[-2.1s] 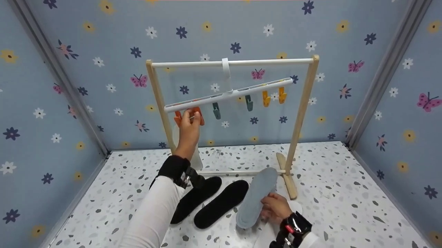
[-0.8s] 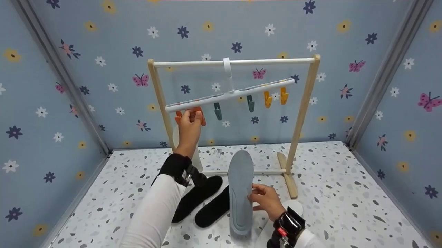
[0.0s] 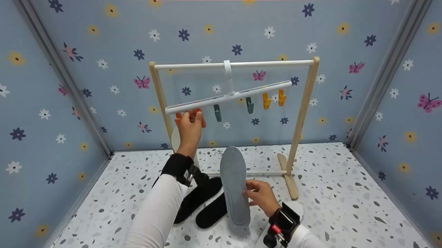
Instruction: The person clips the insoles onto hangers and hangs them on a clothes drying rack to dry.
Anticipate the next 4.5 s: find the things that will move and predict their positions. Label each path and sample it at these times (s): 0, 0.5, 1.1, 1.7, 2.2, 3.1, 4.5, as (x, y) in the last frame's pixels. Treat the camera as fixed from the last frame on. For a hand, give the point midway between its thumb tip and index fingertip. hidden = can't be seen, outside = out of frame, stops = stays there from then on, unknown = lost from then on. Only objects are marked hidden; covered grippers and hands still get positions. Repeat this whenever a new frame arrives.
gray insole: (235, 187) (233, 183) (230, 176) (227, 171) (223, 167) (218, 163) (215, 161)
right hand: (237, 185) (235, 181) (232, 174) (229, 167) (224, 163) (220, 159) (216, 157)

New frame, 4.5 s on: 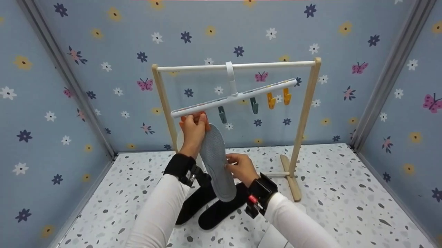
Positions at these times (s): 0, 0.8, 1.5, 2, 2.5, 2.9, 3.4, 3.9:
gray insole: (218, 163) (218, 164) (217, 162) (219, 159) (220, 159) (220, 158) (217, 153) (216, 154)
right hand: (219, 158) (221, 160) (224, 164) (227, 167) (229, 168) (232, 170) (233, 173) (237, 177)

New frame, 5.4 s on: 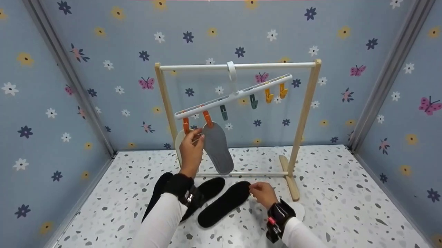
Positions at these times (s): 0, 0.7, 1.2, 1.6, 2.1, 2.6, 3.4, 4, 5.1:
white insole: (296, 210) (296, 210) (296, 210) (296, 210) (296, 210) (296, 210) (296, 210) (296, 210) (279, 227)
left hand: (198, 129) (196, 130) (207, 130) (215, 125) (217, 118) (215, 110) stops
right hand: (245, 186) (248, 188) (250, 188) (252, 189) (254, 190) (252, 192) (256, 197) (270, 198) (288, 224)

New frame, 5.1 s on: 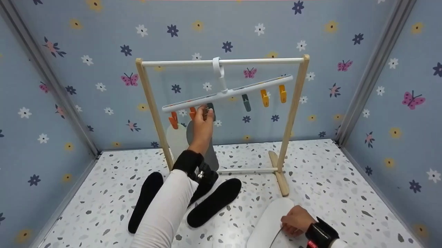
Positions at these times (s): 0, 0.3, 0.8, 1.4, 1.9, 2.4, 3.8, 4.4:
white insole: (269, 224) (269, 224) (269, 224) (264, 220) (262, 220) (260, 216) (256, 207) (257, 206)
right hand: (277, 221) (278, 221) (280, 223) (277, 218) (278, 214) (276, 213) (271, 204) (271, 199)

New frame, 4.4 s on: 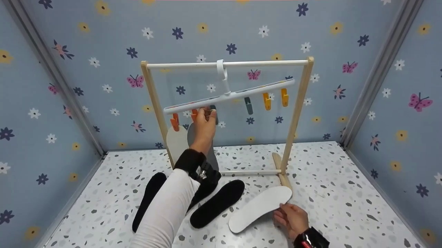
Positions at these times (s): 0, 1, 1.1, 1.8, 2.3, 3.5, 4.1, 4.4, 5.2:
white insole: (260, 207) (251, 181) (251, 178) (240, 168) (232, 166) (223, 160) (221, 160) (221, 158) (221, 155)
right hand: (275, 201) (259, 163) (257, 162) (243, 152) (233, 146) (224, 139) (221, 138) (221, 136) (222, 133)

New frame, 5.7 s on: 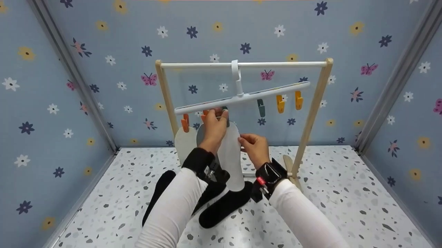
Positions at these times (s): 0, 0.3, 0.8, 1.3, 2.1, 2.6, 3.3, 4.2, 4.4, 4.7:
white insole: (231, 156) (232, 156) (233, 154) (230, 152) (230, 148) (229, 143) stops
left hand: (220, 107) (221, 107) (222, 114) (212, 129) (215, 153) (219, 162) (218, 186) (220, 194) stops
right hand: (233, 134) (234, 134) (234, 133) (233, 134) (234, 134) (232, 135) (270, 141) (295, 102) (294, 101) (292, 101)

